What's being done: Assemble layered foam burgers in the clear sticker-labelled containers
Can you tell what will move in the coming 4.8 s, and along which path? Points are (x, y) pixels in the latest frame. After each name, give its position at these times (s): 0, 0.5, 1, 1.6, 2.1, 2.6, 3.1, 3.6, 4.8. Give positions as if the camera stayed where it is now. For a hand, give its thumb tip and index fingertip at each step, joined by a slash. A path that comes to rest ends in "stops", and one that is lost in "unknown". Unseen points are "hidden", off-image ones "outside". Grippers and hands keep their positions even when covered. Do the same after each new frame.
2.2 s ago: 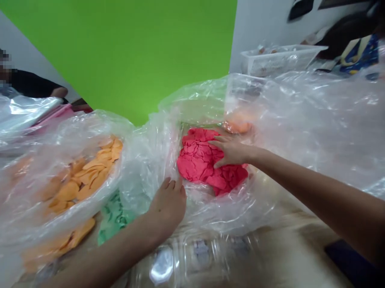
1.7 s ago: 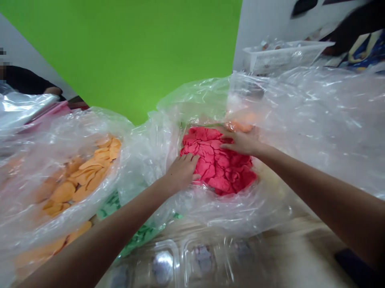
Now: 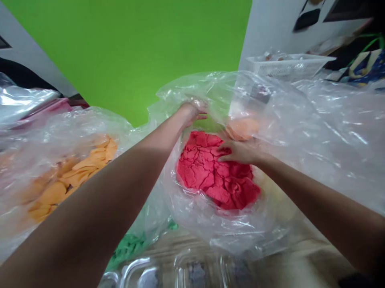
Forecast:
red flower-shaped foam slice: hidden hidden hidden (221, 237) (219, 183) (241, 180) hidden hidden hidden
red flower-shaped foam slice: hidden hidden hidden (224, 179) (212, 159) (184, 163) (151, 272) hidden hidden
left hand: (204, 106)/(208, 107) (220, 140)/(218, 137) unknown
right hand: (219, 156)/(219, 154) (240, 132)/(240, 127) (229, 145)/(230, 144) (256, 166)/(217, 170) (229, 154)/(214, 151) (256, 174)/(242, 172) unknown

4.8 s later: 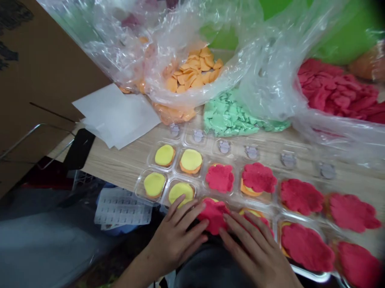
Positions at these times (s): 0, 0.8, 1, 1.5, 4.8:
red flower-shaped foam slice: (213, 215) hidden hidden hidden (221, 221)
left hand: (201, 234)/(210, 226) (311, 133)/(299, 129) (329, 124)/(311, 127) (353, 112)/(350, 114) (192, 155)/(194, 153)
right hand: (235, 253)/(218, 233) (368, 125)/(382, 101) (381, 130)/outside outside (310, 192)/(310, 170)

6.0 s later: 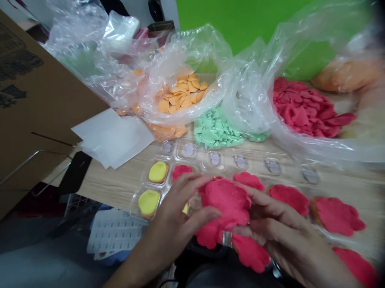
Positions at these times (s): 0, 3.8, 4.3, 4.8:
red flower-shaped foam slice: (225, 202) (153, 173) stops
red flower-shaped foam slice: (225, 202) (171, 211) stops
red flower-shaped foam slice: (227, 205) (297, 140) (144, 214) (142, 206)
left hand: (201, 197)/(206, 176) (248, 181)/(234, 143) (138, 209)/(141, 202) (135, 196)/(138, 187)
right hand: (250, 222)/(246, 192) (321, 120)/(301, 124) unknown

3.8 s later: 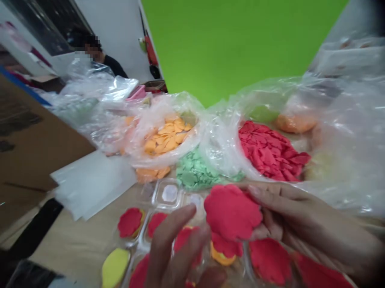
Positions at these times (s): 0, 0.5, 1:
red flower-shaped foam slice: (232, 212) outside (106, 276)
left hand: (200, 252)/(185, 212) (97, 284)/(105, 270) (99, 261)/(106, 247)

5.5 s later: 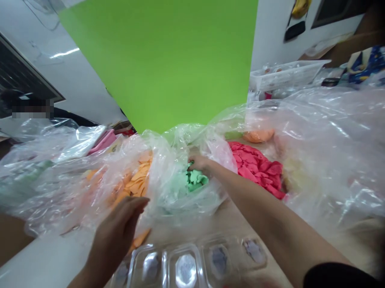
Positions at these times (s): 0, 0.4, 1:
bunch of green foam lettuce pieces: (196, 178) (197, 172) (201, 158)
left hand: (142, 208)/(147, 202) (188, 196)/(191, 192) (167, 185)/(169, 175)

